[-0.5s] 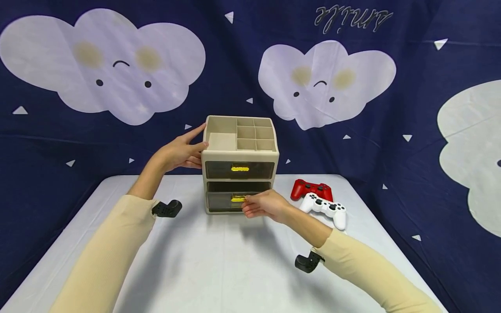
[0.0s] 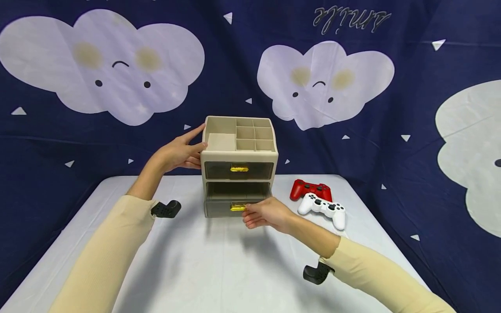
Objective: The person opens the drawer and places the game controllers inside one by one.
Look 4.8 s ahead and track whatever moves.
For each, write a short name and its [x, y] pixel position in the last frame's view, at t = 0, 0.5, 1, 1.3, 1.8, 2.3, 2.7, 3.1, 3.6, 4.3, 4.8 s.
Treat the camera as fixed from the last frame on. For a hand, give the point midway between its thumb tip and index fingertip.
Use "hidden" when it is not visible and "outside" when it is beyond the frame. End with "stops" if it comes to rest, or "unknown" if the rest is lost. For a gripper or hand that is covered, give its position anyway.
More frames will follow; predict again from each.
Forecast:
translucent gray drawer with gold handle: [238, 208] [238, 214] [238, 217] [237, 219] stops
right hand: [243, 212] [243, 220] [243, 223] [244, 225] [244, 231] [246, 232] [257, 211] [275, 192] [303, 186] [322, 186] [332, 193]

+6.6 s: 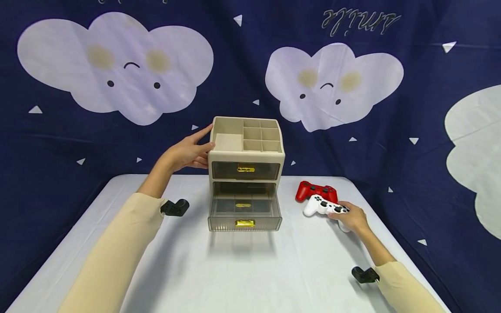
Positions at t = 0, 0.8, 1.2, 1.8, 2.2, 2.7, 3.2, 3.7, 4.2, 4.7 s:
white game controller: [327, 208] [328, 208] [327, 208] [331, 203] [328, 195] [323, 190] [308, 186] [289, 185] [269, 187] [256, 188]
right hand: [336, 209] [335, 210] [335, 211] [338, 206] [335, 199] [329, 192] [316, 189] [295, 187] [275, 189] [262, 190]

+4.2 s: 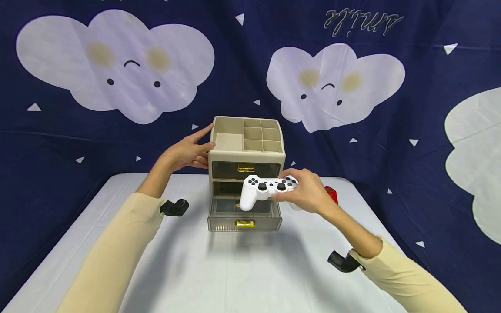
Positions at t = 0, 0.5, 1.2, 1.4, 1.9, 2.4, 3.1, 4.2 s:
white game controller: [271, 189] [257, 190] [248, 193] [247, 195] [243, 197] [242, 198] [243, 200] [244, 203]
right hand: [276, 190] [262, 190] [253, 193] [252, 195] [249, 198] [249, 198] [249, 203] [251, 203]

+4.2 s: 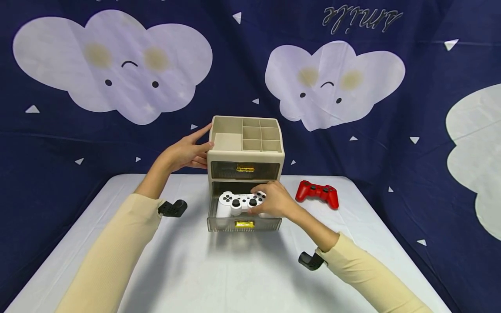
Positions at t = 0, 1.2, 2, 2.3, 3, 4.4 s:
translucent gray drawer with gold handle: [244, 223] [244, 223] [244, 223] [244, 223] [244, 224] [244, 202]
right hand: [250, 203] [245, 197] [244, 230] [247, 236] [248, 231] [248, 206]

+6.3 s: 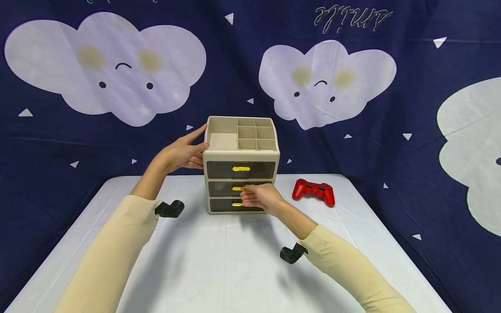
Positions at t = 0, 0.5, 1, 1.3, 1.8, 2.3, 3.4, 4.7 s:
translucent gray drawer with gold handle: [239, 204] [239, 204] [239, 204] [239, 204] [239, 204] [239, 205] [239, 205] [238, 220]
right hand: [242, 191] [243, 190] [244, 194] [247, 203] [245, 207] [244, 207] [242, 207] [243, 225]

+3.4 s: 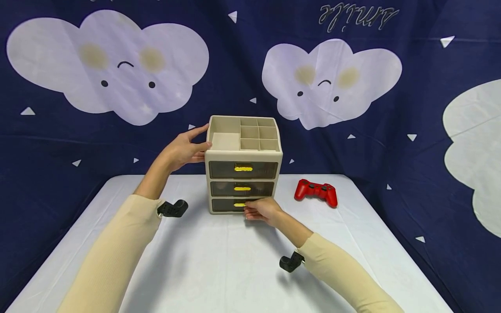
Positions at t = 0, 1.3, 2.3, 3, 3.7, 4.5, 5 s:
translucent gray drawer with gold handle: [241, 205] [240, 220] [240, 234] stops
right hand: [244, 207] [245, 225] [247, 240] [248, 243] [247, 242] [254, 232] [268, 202]

